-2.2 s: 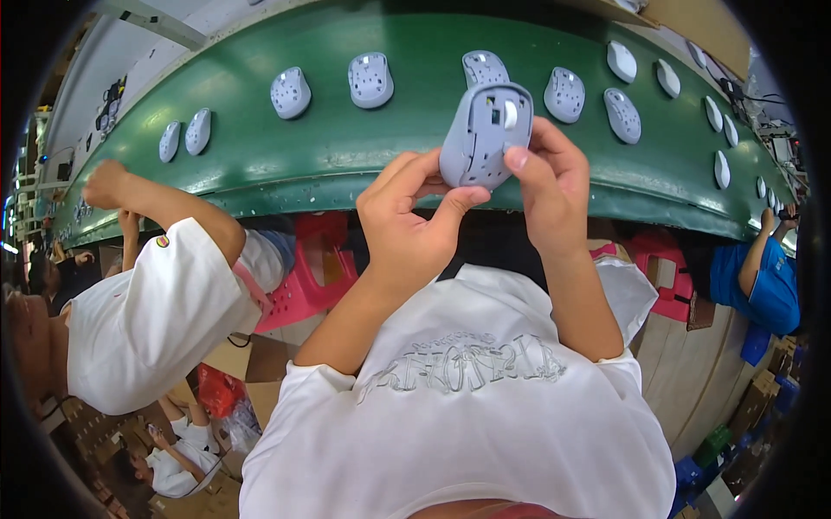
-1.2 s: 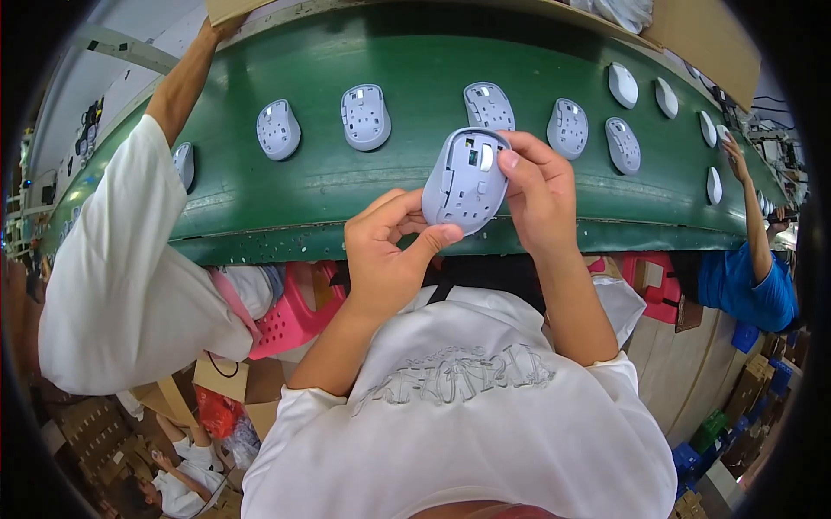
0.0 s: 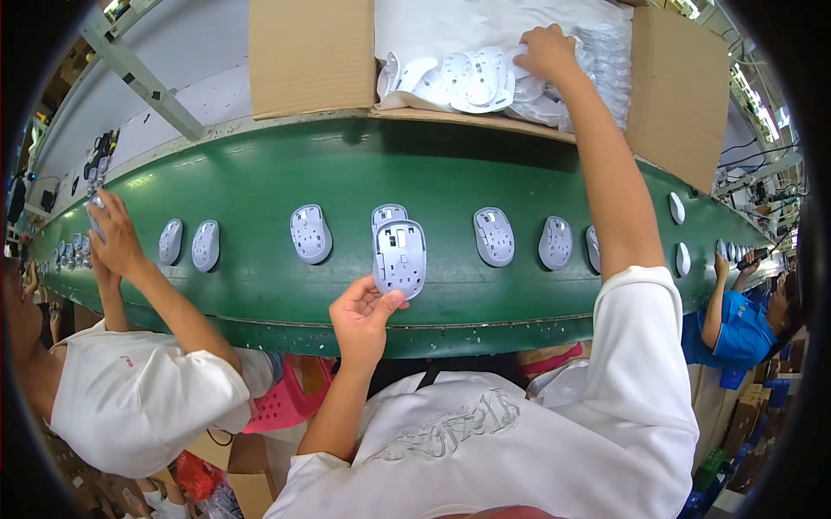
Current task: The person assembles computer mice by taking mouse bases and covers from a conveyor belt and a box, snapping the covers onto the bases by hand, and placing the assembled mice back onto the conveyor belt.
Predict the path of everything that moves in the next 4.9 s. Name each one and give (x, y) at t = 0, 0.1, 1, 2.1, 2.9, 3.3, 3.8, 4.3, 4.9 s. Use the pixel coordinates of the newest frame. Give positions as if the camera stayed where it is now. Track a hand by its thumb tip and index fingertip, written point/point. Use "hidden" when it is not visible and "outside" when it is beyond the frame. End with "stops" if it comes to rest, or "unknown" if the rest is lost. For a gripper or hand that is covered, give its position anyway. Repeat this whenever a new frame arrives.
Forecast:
grey-blue mouse base: (399, 258) (399, 261) (481, 364) (447, 314) (489, 330) (475, 327) (469, 331) (462, 334) (451, 332)
white mouse top cover: hidden (533, 47) (508, 376) (432, 324) (490, 340) (486, 328) (476, 337) (473, 338) (461, 333)
left hand: (402, 294)/(392, 272) (399, 298)/(392, 277) (476, 414)/(473, 383) (450, 351)/(435, 313) (491, 358)/(472, 337) (481, 357)/(460, 336) (470, 360)/(450, 333) (469, 361)/(447, 335) (457, 362)/(435, 336)
right hand: (525, 54)/(529, 41) (547, 46)/(551, 36) (510, 397)/(526, 382) (459, 363)/(481, 306) (497, 337)/(502, 299) (480, 346)/(499, 291) (485, 336)/(482, 294) (483, 334)/(470, 298) (469, 338)/(460, 292)

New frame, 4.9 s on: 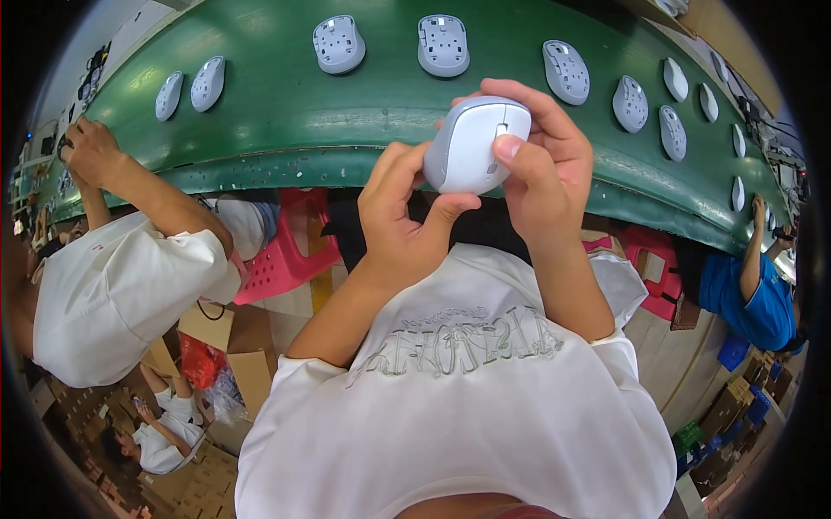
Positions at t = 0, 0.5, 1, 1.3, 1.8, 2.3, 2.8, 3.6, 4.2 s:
grey-blue mouse base: (470, 144) (475, 153) (545, 168) (606, 182) (655, 219) (701, 233) (683, 209) (657, 188) (657, 189)
white mouse top cover: (484, 148) (490, 156) (557, 173) (611, 187) (654, 233) (702, 246) (680, 218) (654, 192) (654, 191)
left hand: (475, 195)/(448, 153) (474, 201)/(451, 159) (493, 207)/(477, 163) (515, 212)/(502, 167) (579, 230)/(589, 184) (625, 224)/(645, 189) (611, 196)/(620, 170) (589, 194)/(592, 146) (586, 181)/(589, 140)
right hand: (496, 150)/(485, 84) (494, 179)/(491, 87) (524, 188)/(526, 104) (565, 182)/(569, 118) (601, 232)/(632, 206) (628, 238)/(661, 222) (616, 234)/(640, 204) (607, 211)/(617, 186) (609, 208)/(612, 185)

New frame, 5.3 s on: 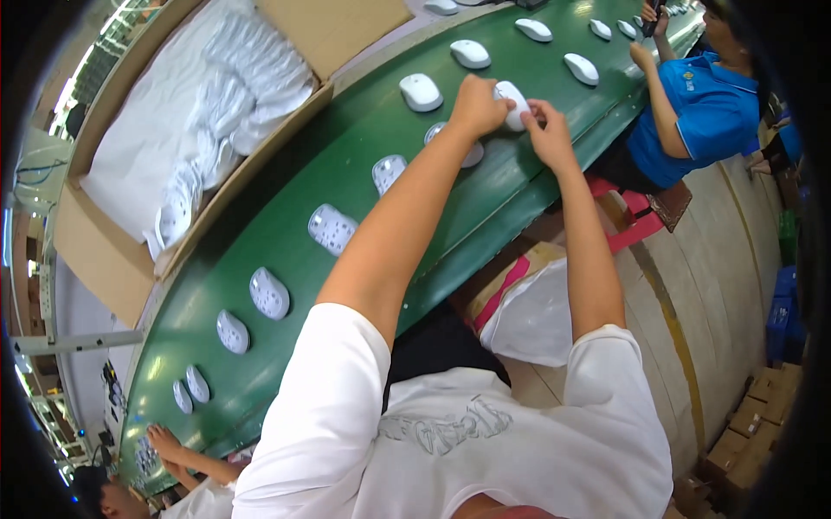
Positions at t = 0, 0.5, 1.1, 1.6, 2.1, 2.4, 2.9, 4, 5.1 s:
grey-blue mouse base: (512, 106) (498, 107) (481, 108) stops
white mouse top cover: (513, 104) (499, 103) (481, 104) stops
grey-blue mouse base: (469, 151) (469, 151) (441, 134) (237, 292) (183, 356) (186, 358) (192, 374) (206, 393) (201, 408)
white mouse top cover: hidden hidden hidden hidden (183, 184) (129, 251) (208, 338) (210, 398) (222, 385)
left hand: (501, 101)/(491, 88) (475, 97)/(457, 83) (439, 137)/(437, 105) (275, 313)/(256, 299) (208, 365)/(205, 356) (217, 365)/(214, 355) (240, 374)/(227, 366) (236, 414)/(224, 386) (260, 397)/(229, 390)
right hand: (519, 113)/(519, 104) (515, 97)/(533, 99) (446, 131)/(464, 120) (271, 291)/(271, 258) (175, 179)/(175, 159) (138, 245)/(130, 245) (241, 366)/(233, 358) (243, 420)/(219, 385) (207, 398)/(188, 369)

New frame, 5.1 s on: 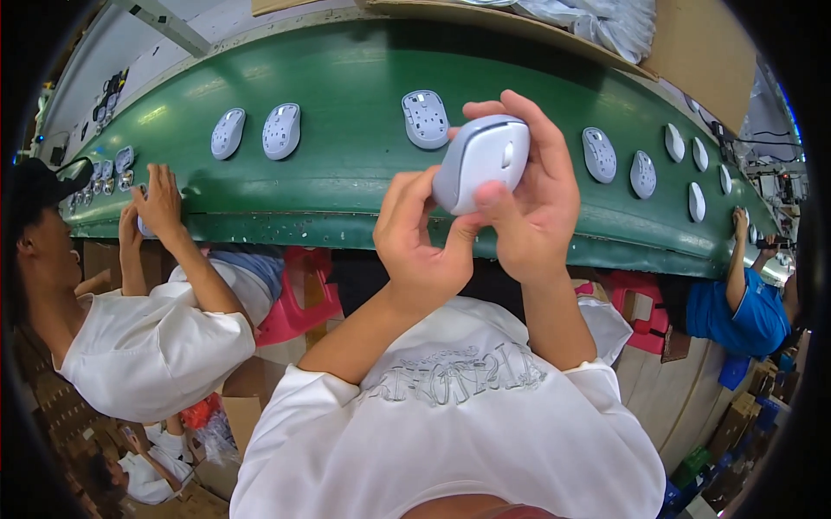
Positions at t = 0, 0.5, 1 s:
grey-blue mouse base: (471, 161) (459, 175) (453, 176)
white mouse top cover: (492, 166) (475, 182) (468, 182)
left hand: (479, 215)/(452, 174) (469, 218)/(443, 178) (465, 225)/(439, 181)
right hand: (488, 160)/(499, 109) (470, 171)/(480, 111) (477, 195)/(474, 118)

